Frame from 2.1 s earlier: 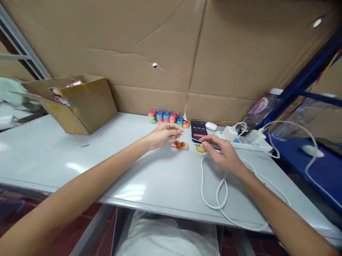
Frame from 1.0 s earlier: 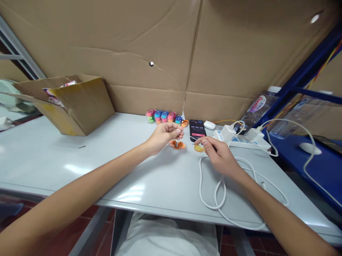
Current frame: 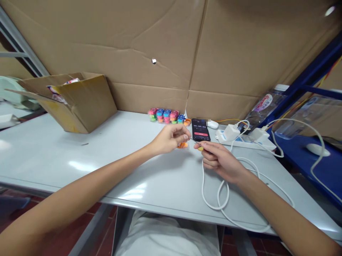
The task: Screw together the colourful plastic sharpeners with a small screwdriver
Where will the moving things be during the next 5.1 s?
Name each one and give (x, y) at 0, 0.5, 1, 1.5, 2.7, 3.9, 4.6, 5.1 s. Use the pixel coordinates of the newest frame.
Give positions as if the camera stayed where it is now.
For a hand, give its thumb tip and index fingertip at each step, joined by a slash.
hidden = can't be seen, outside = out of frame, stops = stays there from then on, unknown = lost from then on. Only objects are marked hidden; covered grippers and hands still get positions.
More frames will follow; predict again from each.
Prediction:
small purple-handled screwdriver: (200, 145) (198, 142) (203, 140) (202, 149) (198, 123) (189, 138) (188, 138) (184, 138)
orange plastic sharpener: (183, 145) (183, 145) (181, 146) (181, 150) (174, 156) stops
left hand: (192, 138)/(189, 138) (184, 141)/(186, 132) (178, 144)/(181, 144) (179, 147)/(181, 150) (175, 153)/(178, 155) stops
right hand: (200, 143)/(195, 148) (201, 143)/(197, 149) (204, 141)/(201, 147) (198, 153)/(200, 159) (191, 114)/(197, 125) (182, 139)/(185, 144) (178, 141)/(182, 126) (183, 140)/(178, 129)

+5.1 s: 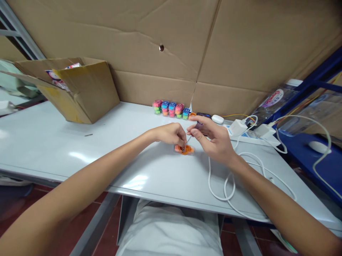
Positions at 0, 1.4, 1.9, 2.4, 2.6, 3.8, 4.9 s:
small purple-handled screwdriver: (195, 130) (185, 139) (186, 138) (186, 135) (188, 140) (186, 133) (206, 132)
right hand: (194, 132)/(189, 120) (185, 133)/(189, 139) (186, 130)/(190, 137) (185, 134)/(191, 141) (194, 140)/(193, 142) (193, 137)/(188, 133) (211, 140)/(206, 138)

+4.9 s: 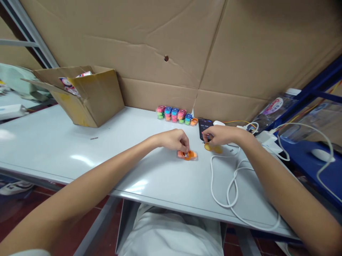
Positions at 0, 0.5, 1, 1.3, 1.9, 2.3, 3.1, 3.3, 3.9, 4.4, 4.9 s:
small purple-handled screwdriver: (208, 137) (204, 134) (206, 121) (205, 135) (200, 155) (201, 150) (202, 153) stops
translucent yellow sharpener lid: (208, 147) (197, 144) (192, 124) (190, 132) (184, 150) (185, 149) (188, 152) stops
left hand: (186, 151)/(188, 155) (187, 150)/(188, 150) (198, 131)/(193, 126) (192, 141)/(192, 130) (182, 158)/(183, 150) (182, 156)/(184, 149) (184, 157)/(187, 153) (184, 157)/(188, 153) (185, 157)/(187, 154) (188, 155)/(194, 153) (188, 155)/(194, 155)
right hand: (213, 146)/(209, 144) (200, 141)/(199, 142) (193, 122)/(195, 125) (194, 141)/(196, 141) (190, 160)/(190, 161) (190, 160)/(191, 151) (196, 159)/(198, 159) stops

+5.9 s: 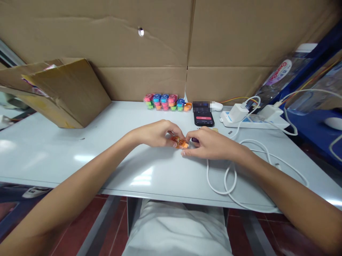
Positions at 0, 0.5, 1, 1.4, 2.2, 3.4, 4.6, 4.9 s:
small purple-handled screwdriver: (194, 141) (194, 141) (193, 141) (203, 134) (214, 143) (217, 132) (210, 139) (209, 141)
orange plastic sharpener: (181, 143) (171, 140) (174, 141) (178, 139) (182, 100) (179, 99) stops
orange plastic sharpener: (188, 107) (188, 107) (188, 107) (188, 107) (188, 107) (187, 121) (179, 137) (178, 137)
translucent yellow sharpener lid: (179, 142) (172, 138) (176, 140) (178, 137) hidden hidden hidden hidden
left hand: (177, 146)/(187, 145) (172, 137)/(179, 136) (172, 141)/(180, 142) (177, 149)/(180, 146) (182, 104)/(182, 102) (188, 125)/(186, 125) (172, 143)/(174, 143) (173, 143)/(176, 142)
right hand: (184, 153)/(188, 149) (187, 147)/(187, 146) (187, 146)/(186, 144) (195, 139)/(194, 136) (208, 146)/(212, 151) (211, 130)/(206, 133) (197, 141)/(203, 146) (197, 144)/(198, 145)

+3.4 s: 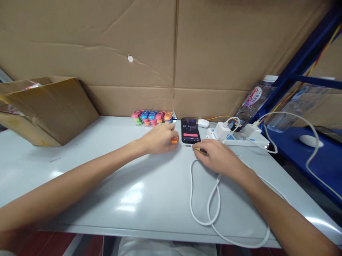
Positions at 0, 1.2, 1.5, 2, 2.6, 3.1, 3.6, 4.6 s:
small purple-handled screwdriver: (203, 151) (195, 160) (195, 161) (197, 164) (197, 160) (203, 181) (197, 160) (198, 159)
orange plastic sharpener: (174, 140) (162, 159) (162, 159) (167, 173) (171, 179) (171, 179) (171, 179) (170, 156)
small metal sharpener blade: (188, 146) hidden hidden (177, 172) (175, 168) (177, 162) (176, 164) (178, 160)
left hand: (174, 144)/(173, 143) (156, 164)/(159, 164) (157, 164)/(160, 164) (161, 174)/(169, 169) (173, 173)/(174, 174) (175, 163)/(175, 167) (176, 171)/(170, 171) (172, 164)/(167, 152)
right hand: (197, 150)/(193, 151) (182, 161)/(189, 166) (182, 165)/(184, 166) (179, 171)/(181, 172) (175, 164)/(181, 165) (183, 150)/(183, 160) (180, 164)/(184, 172) (180, 161)/(184, 168)

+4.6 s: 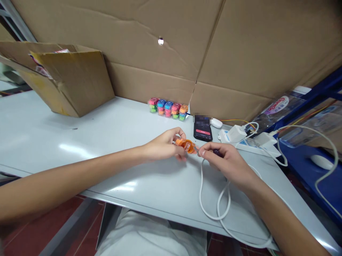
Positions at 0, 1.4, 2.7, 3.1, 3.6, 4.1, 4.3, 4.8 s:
small purple-handled screwdriver: (217, 153) (216, 155) (227, 142) (223, 136) (216, 138) (210, 140) (210, 140) (215, 140)
orange plastic sharpener: (186, 146) (195, 143) (186, 137) (185, 158) (186, 153) (185, 154) (185, 154) (182, 156)
left hand: (188, 153)/(184, 141) (201, 147)/(194, 146) (187, 137)/(183, 140) (185, 159)/(181, 161) (187, 153)/(189, 153) (184, 153)/(185, 155) (184, 153)/(185, 154) (182, 147)/(187, 143)
right hand: (198, 151)/(200, 159) (199, 150)/(197, 156) (224, 132)/(219, 130) (218, 133)/(216, 128) (211, 139)/(210, 133) (204, 142)/(203, 138) (206, 141)/(204, 136) (216, 140)/(213, 134)

